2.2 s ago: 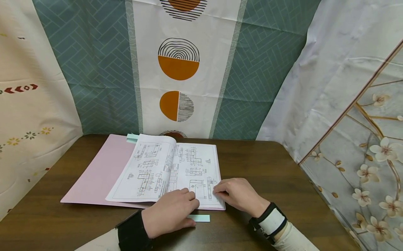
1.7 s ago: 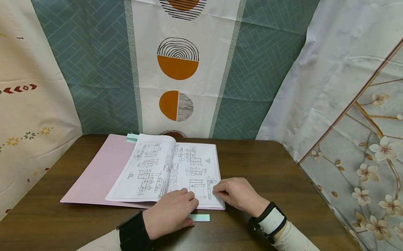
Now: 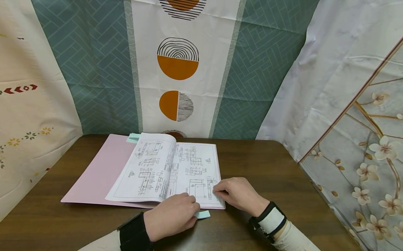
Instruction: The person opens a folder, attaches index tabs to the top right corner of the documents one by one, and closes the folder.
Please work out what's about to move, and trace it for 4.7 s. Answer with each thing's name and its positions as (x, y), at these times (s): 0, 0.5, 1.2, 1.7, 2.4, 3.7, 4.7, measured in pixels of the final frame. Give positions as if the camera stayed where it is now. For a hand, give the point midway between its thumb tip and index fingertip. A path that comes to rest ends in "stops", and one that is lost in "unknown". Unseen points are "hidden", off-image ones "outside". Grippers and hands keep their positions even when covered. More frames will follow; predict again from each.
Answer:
pad of mint sticky tabs: (201, 215) (202, 209) (197, 182) (195, 175) (195, 174) (198, 177) (201, 186)
left hand: (193, 220) (193, 211) (188, 185) (188, 179) (190, 179) (192, 180) (194, 189)
right hand: (213, 194) (213, 194) (210, 176) (199, 179) (200, 178) (202, 177) (203, 175)

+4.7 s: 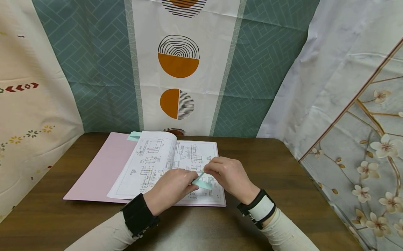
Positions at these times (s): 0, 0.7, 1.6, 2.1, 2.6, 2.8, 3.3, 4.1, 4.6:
pad of mint sticky tabs: (201, 184) (200, 190) (201, 209) (201, 210) stops
single mint index tab: (200, 176) (206, 165) (207, 165) (207, 165) (207, 165) (207, 165) (213, 159) (217, 147) (215, 146)
left hand: (195, 187) (194, 193) (194, 210) (192, 212) (192, 211) (192, 202) (194, 190) (191, 192) (191, 193)
right hand: (204, 173) (210, 166) (209, 167) (210, 167) (210, 167) (211, 166) (215, 159) (218, 145) (216, 145)

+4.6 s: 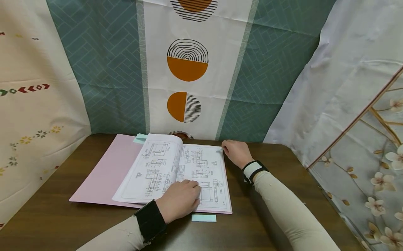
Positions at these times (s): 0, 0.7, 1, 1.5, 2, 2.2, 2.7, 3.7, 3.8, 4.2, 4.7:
left hand: (196, 198) (197, 198) (197, 198) (197, 199) (197, 199) (197, 199) (197, 199) (213, 165) (215, 162) (221, 160) (218, 157)

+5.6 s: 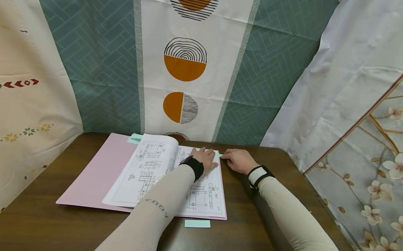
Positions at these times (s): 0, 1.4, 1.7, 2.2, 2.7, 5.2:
pink folder with bound drawings: (156, 172) (156, 172) (156, 172) (156, 172) (156, 172) (169, 172)
left hand: (215, 159) (188, 156) (175, 159) (147, 169) (118, 175) (129, 161)
right hand: (222, 159) (221, 172) (221, 181) (221, 197) (223, 210) (224, 219)

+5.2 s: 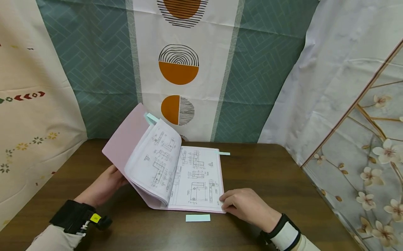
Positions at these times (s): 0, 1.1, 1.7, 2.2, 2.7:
pink folder with bound drawings: (167, 169) (188, 169) (194, 173) stops
left hand: (130, 161) (170, 169) (177, 178) (177, 181) (178, 185)
right hand: (223, 213) (219, 201) (233, 191) (215, 188) (214, 186)

